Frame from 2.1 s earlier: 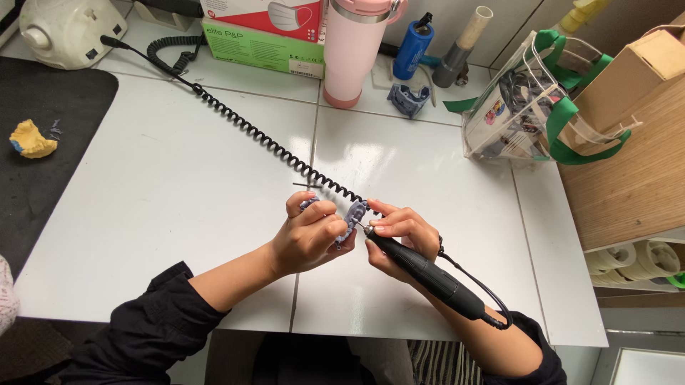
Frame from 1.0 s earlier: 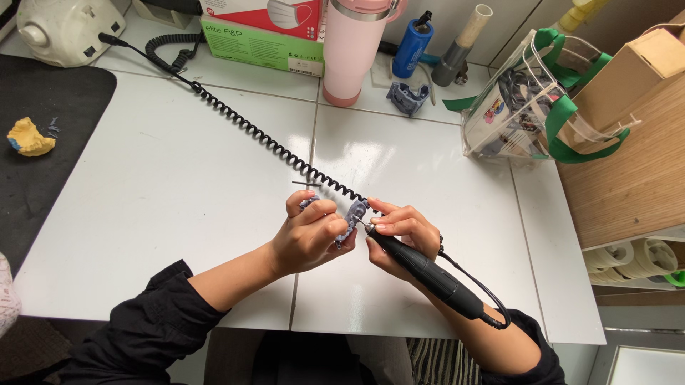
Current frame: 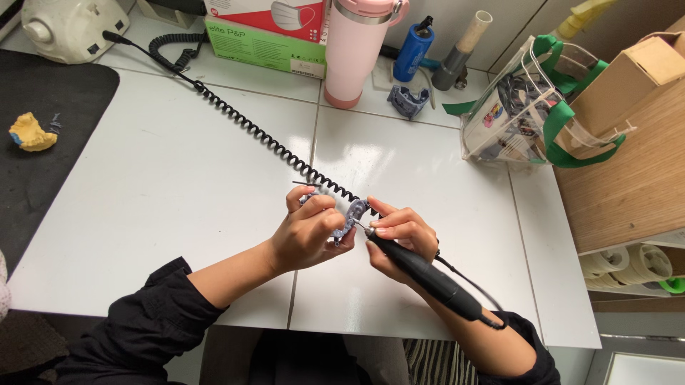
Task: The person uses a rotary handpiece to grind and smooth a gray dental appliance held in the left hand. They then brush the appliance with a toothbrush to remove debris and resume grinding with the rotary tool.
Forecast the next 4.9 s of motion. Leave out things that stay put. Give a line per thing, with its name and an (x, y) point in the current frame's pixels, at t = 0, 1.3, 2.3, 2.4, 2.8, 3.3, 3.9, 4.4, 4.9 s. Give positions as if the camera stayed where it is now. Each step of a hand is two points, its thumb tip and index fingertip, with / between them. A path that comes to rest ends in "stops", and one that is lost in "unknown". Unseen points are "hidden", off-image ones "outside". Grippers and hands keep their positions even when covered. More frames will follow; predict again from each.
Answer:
gray horseshoe-shaped dental model: (349, 218) (339, 184) (353, 201) stops
black rotary handpiece with coiled cord: (425, 275) (443, 249) (421, 256) (422, 256) stops
left hand: (354, 229)/(341, 223) (342, 196)/(344, 168) (352, 209)/(344, 211) stops
right hand: (369, 238)/(380, 232) (388, 218)/(399, 209) (372, 218)/(380, 213) stops

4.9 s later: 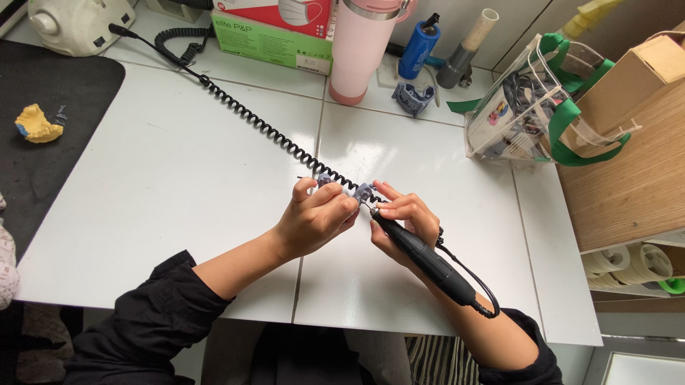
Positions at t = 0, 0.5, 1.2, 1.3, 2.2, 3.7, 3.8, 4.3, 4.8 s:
right hand: (373, 219)/(383, 213) (373, 218)/(384, 212) (374, 220)/(385, 214) (372, 220)/(384, 214) (373, 216)/(386, 212) (372, 221)/(386, 218) (371, 222)/(385, 218) (371, 220)/(385, 217) (384, 221)/(397, 216)

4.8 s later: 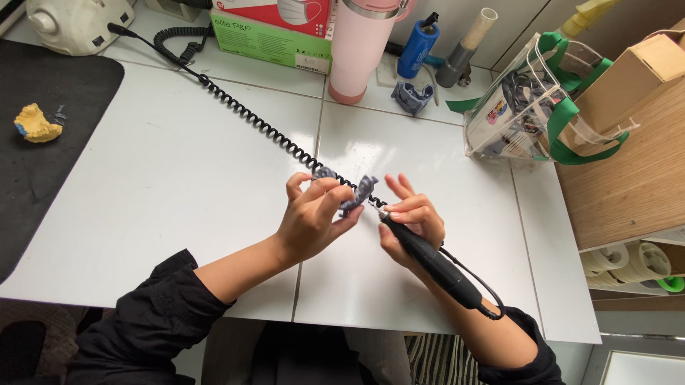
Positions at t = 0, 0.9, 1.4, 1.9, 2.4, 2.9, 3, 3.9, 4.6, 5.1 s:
gray horseshoe-shaped dental model: (355, 198) (344, 178) (356, 189) (353, 189) (355, 189) (354, 189) (354, 190) (357, 194) (356, 194) (344, 179)
black rotary handpiece with coiled cord: (431, 260) (441, 256) (427, 257) (423, 254) (424, 254) (419, 256) (419, 257) (420, 256) (417, 258) (432, 254)
left hand: (360, 206)/(350, 196) (341, 194)/(359, 185) (356, 198)/(354, 195) (357, 206)/(357, 199) (356, 207)/(358, 198) (355, 207)/(359, 198) (355, 207)/(359, 198) (351, 205)/(348, 212) (351, 205)/(349, 212) (351, 198)/(357, 178)
right hand: (383, 220)/(396, 215) (392, 216)/(407, 211) (378, 220)/(389, 213) (376, 215)/(387, 211) (376, 214)/(385, 209) (373, 217)/(383, 210) (372, 218)/(382, 212) (371, 215)/(383, 210) (371, 216)/(382, 211) (386, 214)/(398, 207)

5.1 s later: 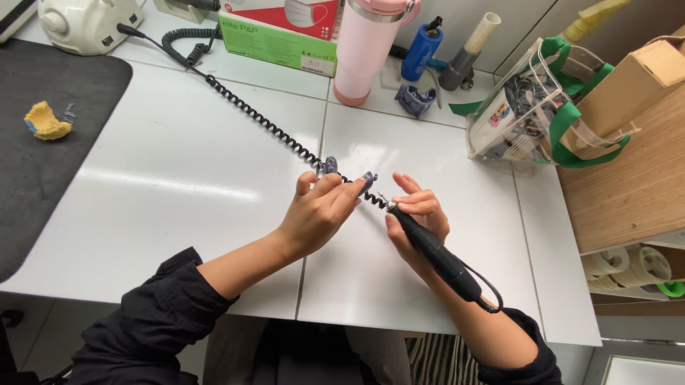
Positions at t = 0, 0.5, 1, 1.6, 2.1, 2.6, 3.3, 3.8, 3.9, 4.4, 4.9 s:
gray horseshoe-shaped dental model: (349, 180) (345, 176) (352, 183) (356, 188) (357, 189) (356, 190) (357, 190) (357, 190) (357, 191) (352, 194) (351, 184)
black rotary handpiece with coiled cord: (436, 255) (439, 252) (430, 252) (424, 255) (423, 255) (421, 256) (420, 258) (421, 258) (422, 257) (431, 248) (449, 229)
left hand: (355, 199)/(361, 179) (354, 195)/(359, 184) (356, 201)/(356, 195) (355, 203)/(356, 203) (358, 206)/(359, 203) (360, 208)/(360, 203) (362, 213)/(359, 204) (359, 211)/(361, 203) (359, 210)/(360, 203) (358, 205)/(356, 191) (354, 194)/(345, 183)
right hand: (390, 214)/(402, 208) (393, 212)/(406, 206) (381, 215)/(393, 209) (377, 215)/(387, 211) (377, 216)/(387, 211) (375, 216)/(386, 212) (371, 218)/(385, 213) (376, 216)/(387, 211) (376, 216)/(386, 210) (382, 212)/(393, 205) (404, 194)/(412, 190)

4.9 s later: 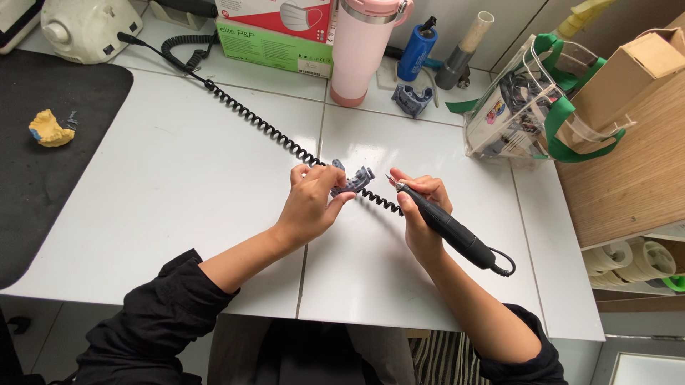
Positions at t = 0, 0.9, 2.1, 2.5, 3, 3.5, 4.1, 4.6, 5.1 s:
gray horseshoe-shaped dental model: (349, 184) (350, 209) (342, 189) (341, 195) (344, 205) (344, 207) stops
black rotary handpiece with coiled cord: (446, 227) (452, 224) (442, 232) (428, 257) (425, 258) stops
left hand: (352, 194)/(343, 183) (337, 203)/(355, 201) (352, 201)/(343, 146) (356, 206)/(338, 152) (358, 212)/(337, 167) (360, 214)/(338, 168) (361, 214)/(338, 170) stops
right hand: (401, 193)/(409, 189) (409, 189)/(417, 184) (394, 200)/(403, 194) (377, 221)/(390, 215) stops

